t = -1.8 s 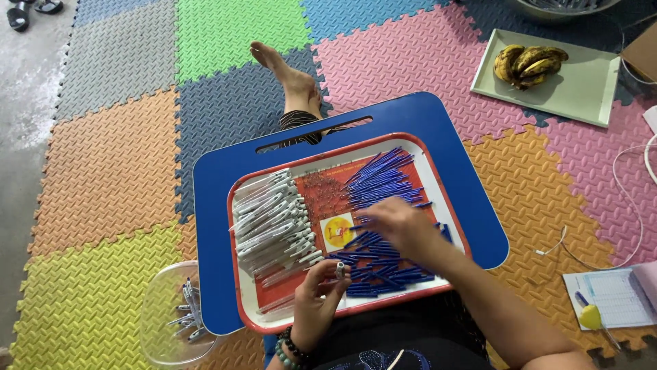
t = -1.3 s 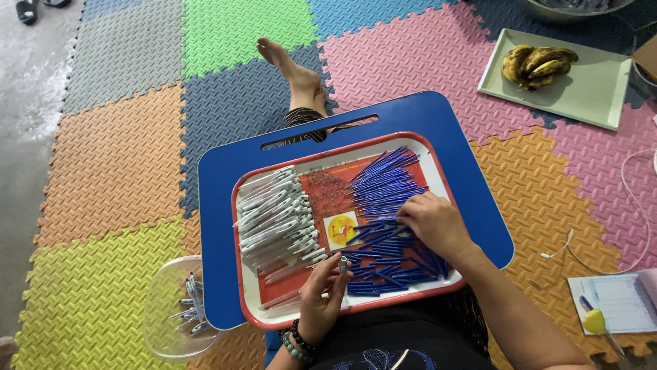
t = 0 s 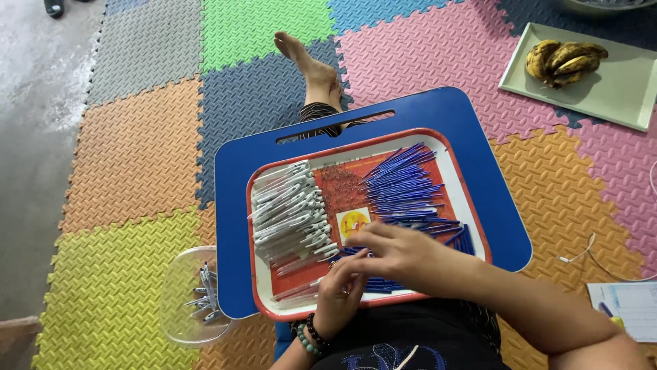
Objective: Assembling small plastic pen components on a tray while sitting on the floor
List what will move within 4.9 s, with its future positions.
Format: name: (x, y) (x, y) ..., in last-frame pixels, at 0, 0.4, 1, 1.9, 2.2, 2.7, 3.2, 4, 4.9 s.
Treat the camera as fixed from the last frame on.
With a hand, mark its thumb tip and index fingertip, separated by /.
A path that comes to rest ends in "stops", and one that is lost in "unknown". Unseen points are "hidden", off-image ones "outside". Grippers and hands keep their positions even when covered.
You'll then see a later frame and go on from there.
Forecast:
white and clear pen barrel: (349, 280) (350, 267) (351, 264) (369, 264) (361, 264) (363, 260) (369, 257) (367, 239) (365, 246)
blue plastic pen tube: hidden hidden (378, 239) (374, 247) (370, 232) (373, 230) (380, 234) (382, 218) hidden
left hand: (366, 273)/(367, 260) (352, 270)/(341, 246) (357, 271)/(345, 243) (371, 275)/(371, 252) (365, 272)/(360, 245) (368, 269)/(364, 247) (372, 267)/(374, 245) (353, 262)/(362, 249) (355, 265)/(365, 261)
right hand: (369, 266)/(344, 264) (394, 261)/(383, 243) (390, 251)/(387, 243) (376, 262)/(371, 252) (385, 242)/(378, 224) (383, 233)/(383, 209) (382, 235)/(382, 217) (385, 212)/(380, 208) (379, 220)/(371, 220)

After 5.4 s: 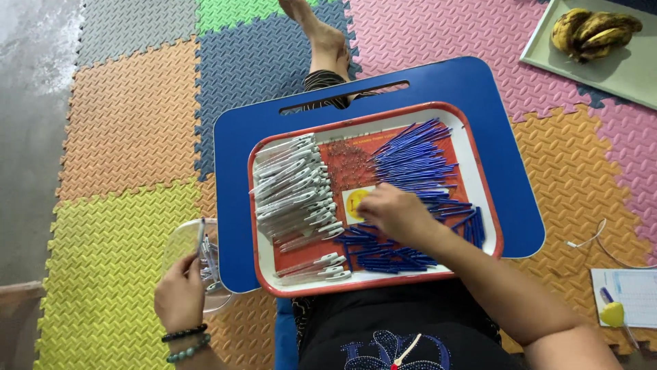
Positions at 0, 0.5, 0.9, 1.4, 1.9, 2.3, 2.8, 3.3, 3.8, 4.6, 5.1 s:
white and clear pen barrel: hidden hidden (320, 241) (365, 239) (370, 243) (362, 238) (364, 232) (370, 237) (369, 238) (367, 236) (374, 237)
blue plastic pen tube: hidden hidden hidden hidden hidden hidden hidden hidden hidden (388, 204) (379, 214)
left hand: (198, 260)/(199, 256) (310, 250)/(312, 241) (313, 251)/(311, 241) (365, 251)/(367, 234) (369, 254)/(372, 237) (363, 252)/(363, 231) (365, 251)/(362, 228) (368, 254)/(370, 231) (366, 254)/(368, 233) (366, 254)/(365, 231) (371, 256)/(374, 236)
right hand: (359, 217)/(361, 213) (345, 217)/(350, 210) (381, 211)/(370, 196) (374, 228)/(370, 214) (378, 232)/(371, 225) (419, 189)/(419, 182) (419, 191)/(415, 187) (410, 195)/(398, 196) (374, 210)/(363, 204) (402, 207)/(400, 200) (387, 218)/(383, 207)

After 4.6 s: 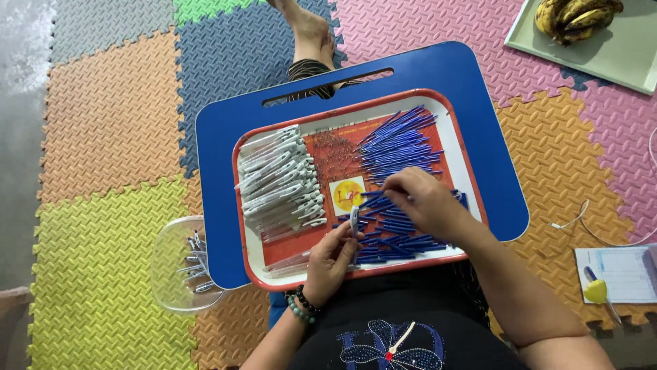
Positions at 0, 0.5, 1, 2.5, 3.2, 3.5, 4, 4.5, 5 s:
white and clear pen barrel: (354, 226) (361, 227) (359, 230) (358, 231) (363, 227) (369, 222) (366, 225) (368, 227) (364, 230)
blue plastic pen tube: (374, 193) (364, 204) (366, 199) (365, 200) (369, 203) (383, 188) hidden hidden hidden
left hand: (354, 244)/(352, 221) (358, 246)/(361, 225) (357, 244)/(361, 224) (356, 248)/(358, 227) (358, 248)/(363, 226) (364, 243)/(370, 221) (360, 246)/(369, 223) (361, 250)/(368, 228) (356, 255)/(365, 239)
right hand: (388, 195)/(386, 189) (372, 207)/(367, 196) (364, 216)/(354, 183) (361, 215)/(354, 190) (368, 211)/(358, 190) (374, 201)/(368, 185) (376, 206)/(364, 206) (378, 209)/(368, 210) (378, 216)/(362, 213)

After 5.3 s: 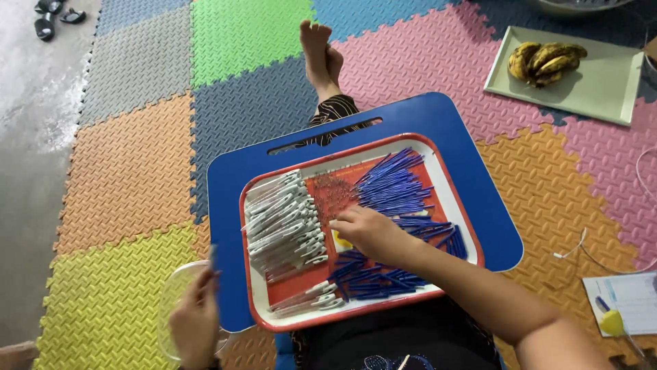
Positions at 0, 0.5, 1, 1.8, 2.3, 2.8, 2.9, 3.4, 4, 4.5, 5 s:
white and clear pen barrel: hidden (307, 267) (317, 272) (359, 274) (364, 277) (362, 279) (363, 282) (365, 275) (369, 266) stops
thin blue ink refill: hidden hidden hidden hidden hidden hidden hidden hidden hidden (400, 205) (385, 233)
left hand: (216, 282)/(211, 268) (289, 275)/(290, 265) (317, 279)/(315, 268) (359, 281)/(350, 260) (363, 281)/(359, 263) (368, 280)/(365, 263) stops
right hand: (345, 234)/(329, 223) (348, 227)/(336, 216) (354, 226)/(357, 222) (351, 258)/(348, 252) (357, 259)/(355, 249) (362, 265)/(360, 260) (363, 267)/(361, 264) (370, 263)/(372, 256) (403, 201)/(398, 184) (403, 201)/(406, 193) (400, 217)/(402, 216)

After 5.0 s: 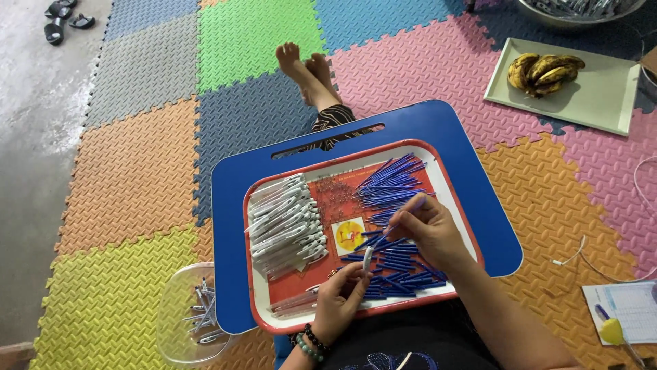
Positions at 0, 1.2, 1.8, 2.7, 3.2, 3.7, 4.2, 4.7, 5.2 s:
left hand: (368, 282)/(366, 265) (360, 277)/(358, 261) (361, 277)/(356, 260) (364, 280)/(361, 261) (361, 279)/(359, 261) (357, 273)/(357, 258) stops
right hand: (400, 216)/(402, 216) (374, 234)/(370, 229) (378, 230)/(375, 227) (366, 241)/(360, 219) (363, 226)/(364, 220) (361, 225)/(358, 221) (361, 227)/(362, 228) (362, 232)/(362, 234) (360, 232)/(358, 233)

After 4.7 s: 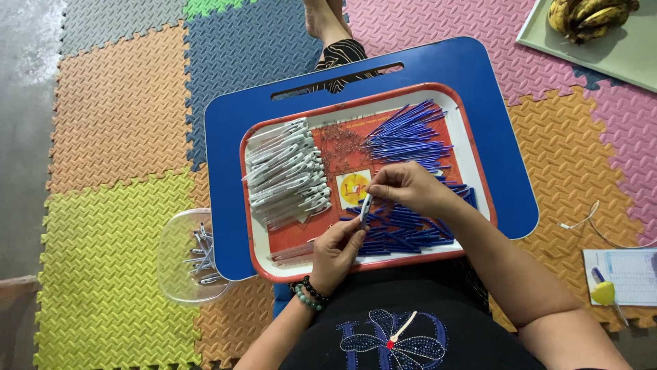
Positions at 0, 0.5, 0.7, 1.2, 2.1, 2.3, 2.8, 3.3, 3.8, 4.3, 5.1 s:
white and clear pen barrel: (364, 213) (363, 211) (331, 210) hidden hidden hidden hidden hidden hidden hidden hidden
white and clear pen barrel: hidden hidden hidden (310, 243) (318, 229) (323, 227) (361, 224) (327, 229) (317, 225) (337, 212) (360, 217)
pile of blue pen tubes: (406, 225) (406, 225) (406, 225) (406, 225) (406, 225) (406, 225) (406, 225) (406, 225) (407, 205) (407, 213) (407, 213)
left hand: (364, 232)/(363, 217) (362, 232)/(361, 217) (339, 225)/(333, 208) (193, 240)/(184, 230) (320, 236)/(316, 213) (321, 234)/(319, 224) (359, 230)/(366, 220) (327, 240)/(333, 227) (313, 239)/(317, 228) (345, 224)/(343, 202) (360, 232)/(362, 213)
right hand: (370, 188)/(369, 190) (368, 188)/(365, 189) (368, 184)/(366, 179) (370, 178)/(371, 173) (373, 186)/(369, 173) (378, 188)/(376, 179) (367, 202)/(368, 191) (377, 221)/(364, 205) (371, 227)/(371, 226) (434, 163)/(438, 159) (427, 176)/(431, 172)

